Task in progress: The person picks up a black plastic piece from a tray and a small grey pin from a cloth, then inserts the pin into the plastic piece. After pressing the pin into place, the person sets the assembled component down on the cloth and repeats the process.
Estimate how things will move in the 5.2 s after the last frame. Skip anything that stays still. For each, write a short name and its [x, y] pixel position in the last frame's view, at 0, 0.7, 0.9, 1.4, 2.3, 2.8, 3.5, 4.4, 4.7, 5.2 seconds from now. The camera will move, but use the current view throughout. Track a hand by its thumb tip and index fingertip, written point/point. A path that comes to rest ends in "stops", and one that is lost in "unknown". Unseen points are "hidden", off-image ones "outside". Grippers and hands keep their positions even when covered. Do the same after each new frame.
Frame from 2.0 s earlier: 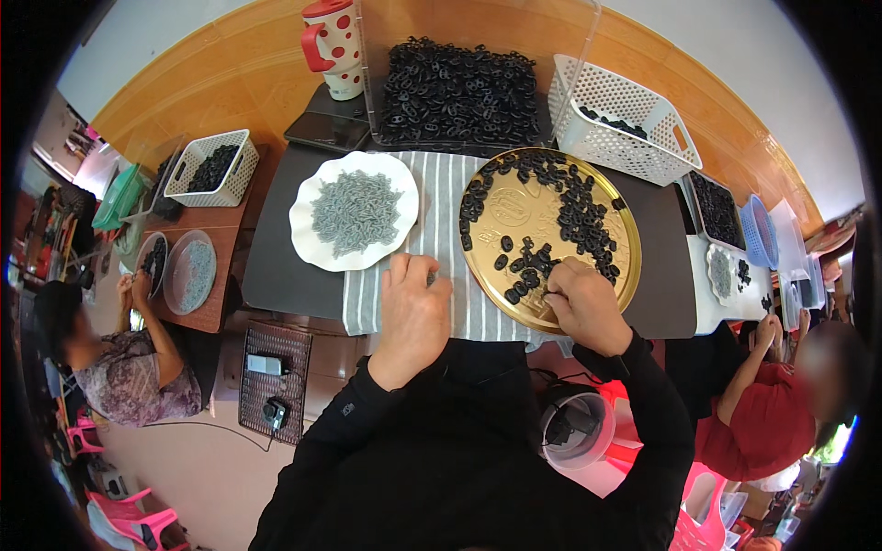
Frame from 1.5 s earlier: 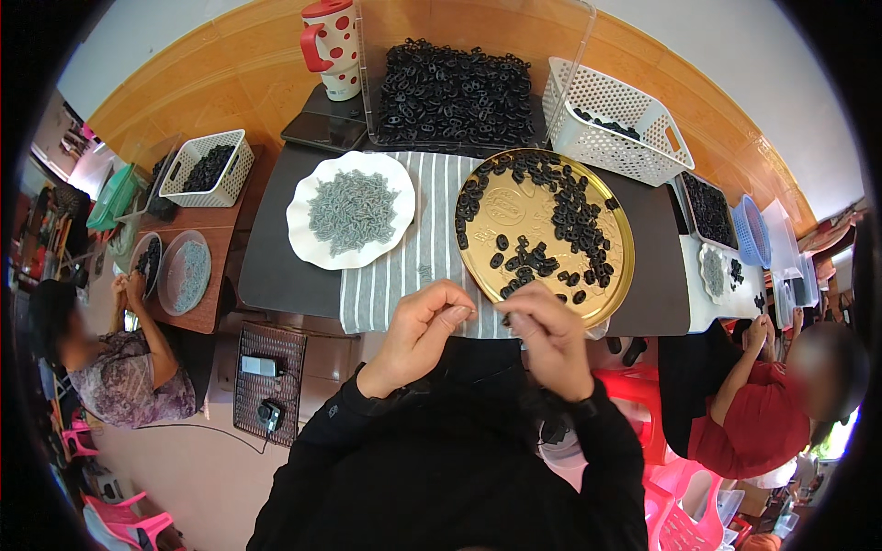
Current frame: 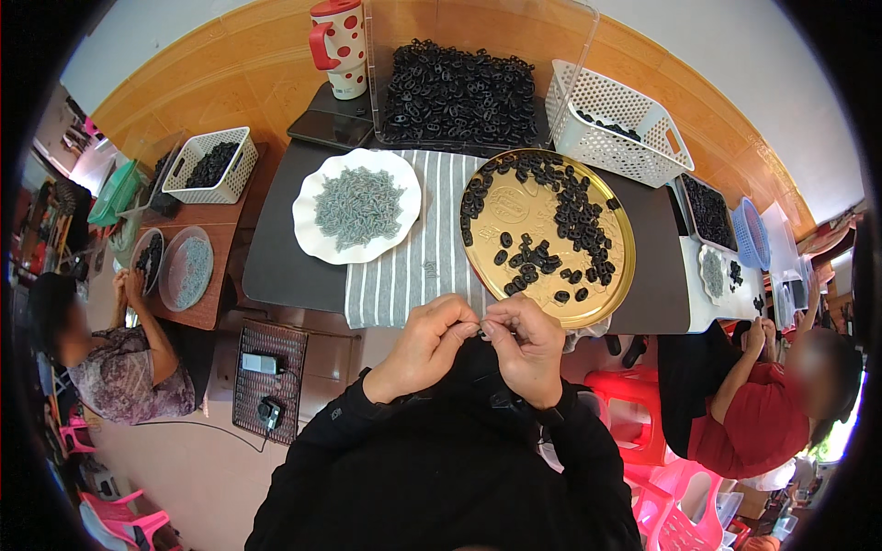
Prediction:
small black plastic insert: [484, 332] [480, 328] [483, 331] [486, 329] [494, 321] [543, 322] [511, 318] [487, 319] stops
small grey pin: [478, 328] [477, 323] [479, 325] [482, 326] [492, 321] [540, 319] [510, 314] [486, 315] hidden hidden
black oval plastic shell: [500, 258] [500, 258] [500, 258] [500, 258] [500, 258] [497, 269] [492, 286] [480, 303] [488, 308] [488, 309]
left hand: [472, 325]/[470, 326] [472, 323]/[474, 326] [474, 329]/[478, 328] [474, 322]/[476, 322] [485, 329]/[486, 330] [493, 269]/[496, 255] [481, 283]/[492, 274] [469, 304]/[478, 290] [476, 314]/[484, 296] [484, 327]/[489, 300]
right hand: [487, 323]/[492, 311] [488, 319]/[494, 313] [489, 322]/[494, 318] [495, 319]/[502, 317] [501, 324]/[506, 314] [552, 323]/[559, 318] [523, 318]/[523, 310] [496, 316]/[500, 314] stops

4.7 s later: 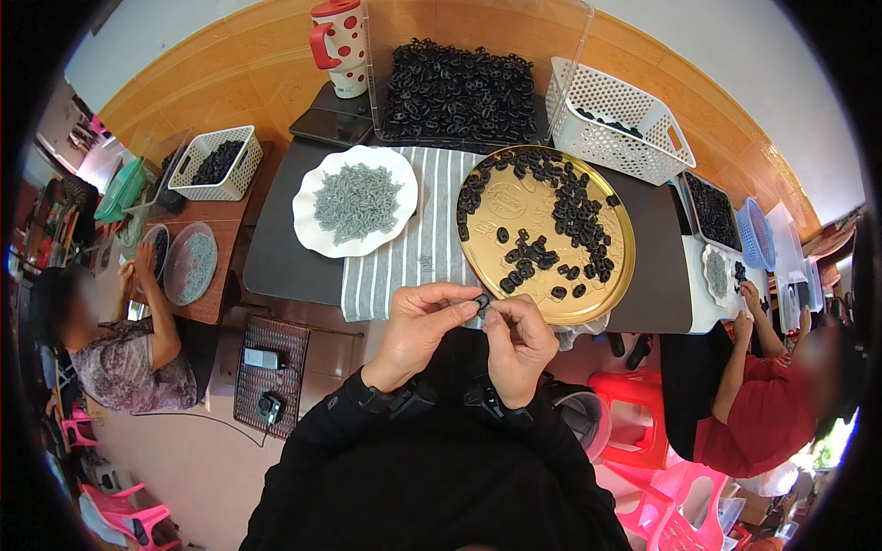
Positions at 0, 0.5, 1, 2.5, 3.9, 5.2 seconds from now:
small black plastic insert: [484, 313] [485, 311] [483, 317] [481, 323] [477, 327] [627, 91]
black oval plastic shell: [482, 302] [482, 302] [477, 310] [482, 312] [477, 319] [627, 88]
left hand: [471, 307]/[478, 290] [478, 320]/[483, 294] [480, 331]/[484, 300] [472, 319]/[474, 307] [473, 334]/[478, 311] [459, 317]/[461, 291]
right hand: [490, 312]/[495, 308] [494, 312]/[495, 306] [489, 317]/[497, 312] [494, 321]/[503, 313] [483, 330]/[484, 308] [646, 127]/[640, 115]

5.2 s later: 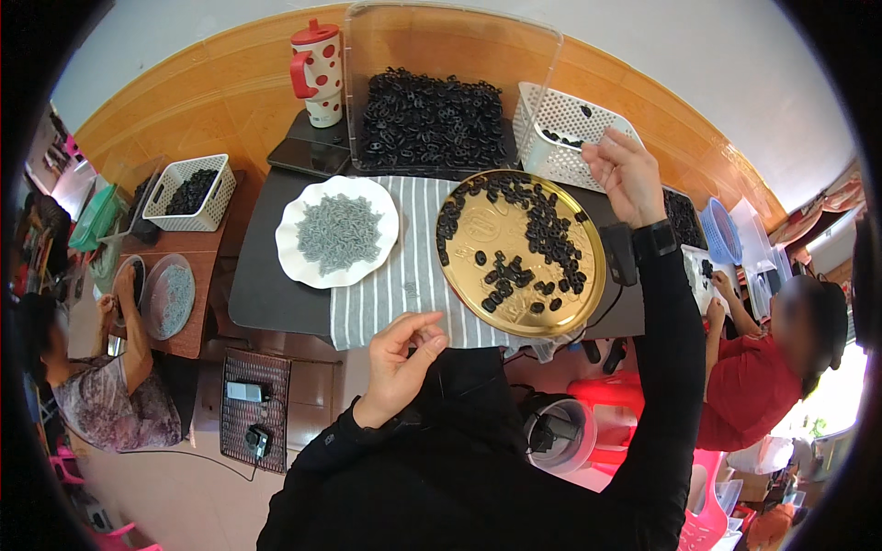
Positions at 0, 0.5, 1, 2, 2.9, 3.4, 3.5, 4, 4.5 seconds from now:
small black plastic insert: hidden hidden hidden hidden hidden [473, 328] [466, 327] [458, 334] [454, 334]
small grey pin: hidden hidden hidden [416, 301] [424, 313] [450, 326] stops
left hand: [442, 340]/[442, 315] [421, 337]/[424, 320] [406, 306]/[408, 297] [411, 304]/[410, 303] [421, 319]/[424, 310] [446, 330]/[450, 314] stops
right hand: [604, 146]/[598, 135] [511, 209]/[505, 200] [501, 250]/[494, 245] [507, 274]/[507, 271] [501, 275]/[500, 270] [476, 330]/[471, 314] [469, 336]/[465, 321] [464, 333]/[460, 326] [460, 334]/[458, 326]

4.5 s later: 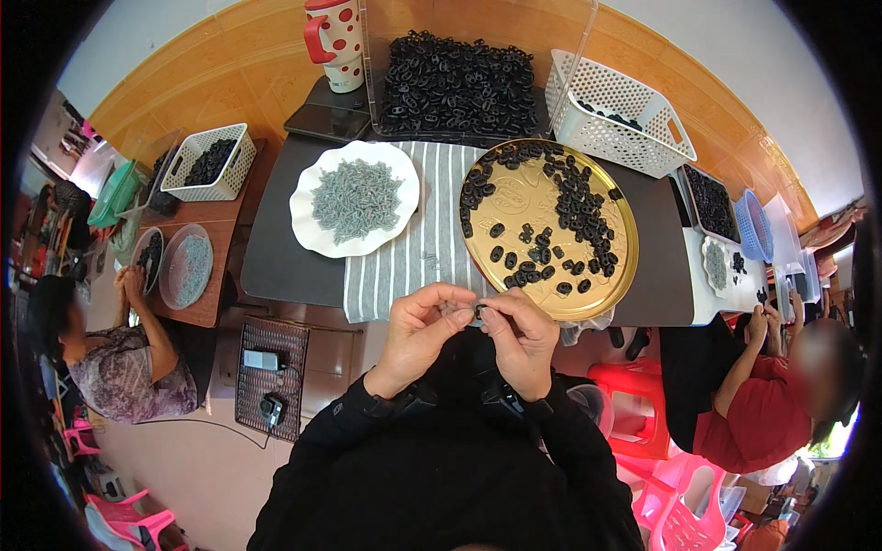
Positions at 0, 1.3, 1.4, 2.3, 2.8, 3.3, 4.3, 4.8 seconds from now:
small black plastic insert: [478, 311] [480, 314] [494, 312] [541, 308] [542, 312] [539, 313] [495, 307] [486, 313]
small grey pin: [473, 307] [473, 312] [490, 309] [539, 306] [539, 310] [537, 310] [490, 305] [482, 309]
black oval plastic shell: [510, 260] [510, 260] [510, 260] [510, 260] [510, 260] [511, 264] [473, 312] [455, 305]
left hand: [468, 314]/[474, 296] [465, 317]/[471, 293] [464, 312]/[470, 290] [491, 255]/[496, 241] [488, 259]/[489, 249] [497, 266]/[506, 255] [472, 318]/[479, 306] [453, 303]/[463, 287]
right hand: [485, 311]/[484, 302] [479, 325]/[484, 302] [490, 324]/[497, 302] [535, 318]/[549, 299] [534, 322]/[548, 303] [533, 322]/[546, 303] [491, 317]/[501, 295] [487, 319]/[494, 300]

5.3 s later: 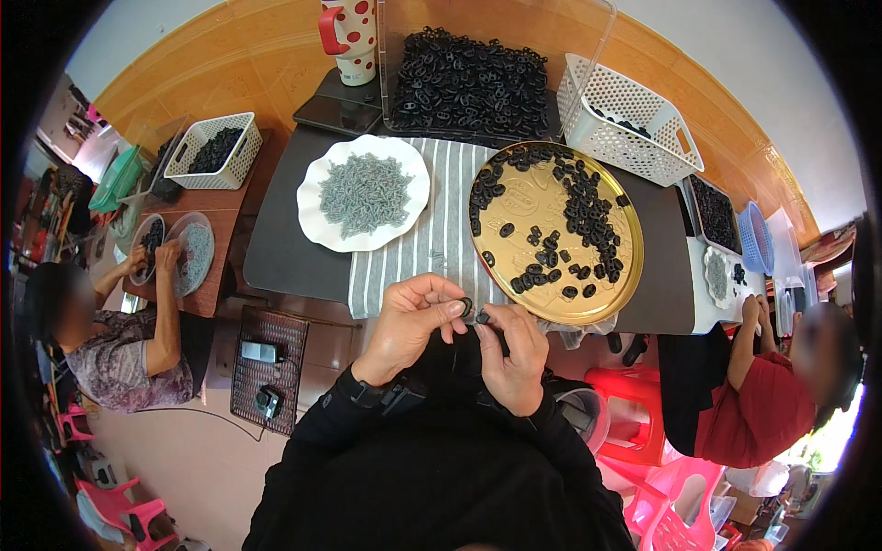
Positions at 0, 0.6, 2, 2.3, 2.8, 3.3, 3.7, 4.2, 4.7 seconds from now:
black oval plastic shell: [464, 307] [473, 305] [478, 311] [481, 312] [480, 314] [482, 312] [480, 313] [477, 314] [478, 324]
left hand: [458, 303]/[463, 296] [465, 311]/[475, 296] [466, 315]/[475, 301] [469, 316]/[478, 303] [468, 318]/[477, 305] [478, 328]/[482, 304] [477, 327]/[479, 304] [472, 328]/[476, 305] [473, 334]/[477, 313]

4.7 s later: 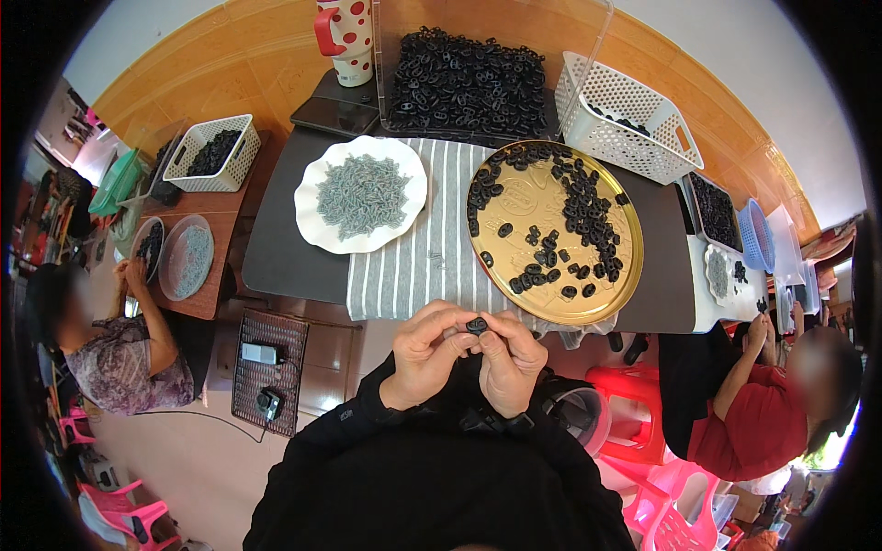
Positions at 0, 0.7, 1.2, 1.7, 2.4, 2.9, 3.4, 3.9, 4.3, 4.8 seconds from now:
small black plastic insert: hidden hidden hidden hidden hidden [574, 267] [525, 304] [474, 284] stops
small grey pin: hidden hidden hidden hidden hidden hidden [456, 263] [465, 284] stops
left hand: [472, 335]/[476, 314] [478, 332]/[484, 312] [459, 320]/[462, 293] [449, 313]/[453, 293] [434, 287]/[437, 275] [437, 265]/[442, 260] [449, 262]/[454, 270] [457, 281]/[468, 293] stops
right hand: [482, 336]/[483, 314] [490, 331]/[491, 316] [646, 167]/[641, 157] [568, 230]/[566, 220] [540, 235]/[535, 230] [582, 269]/[579, 260] [526, 298]/[527, 296] [483, 289]/[489, 280] stops

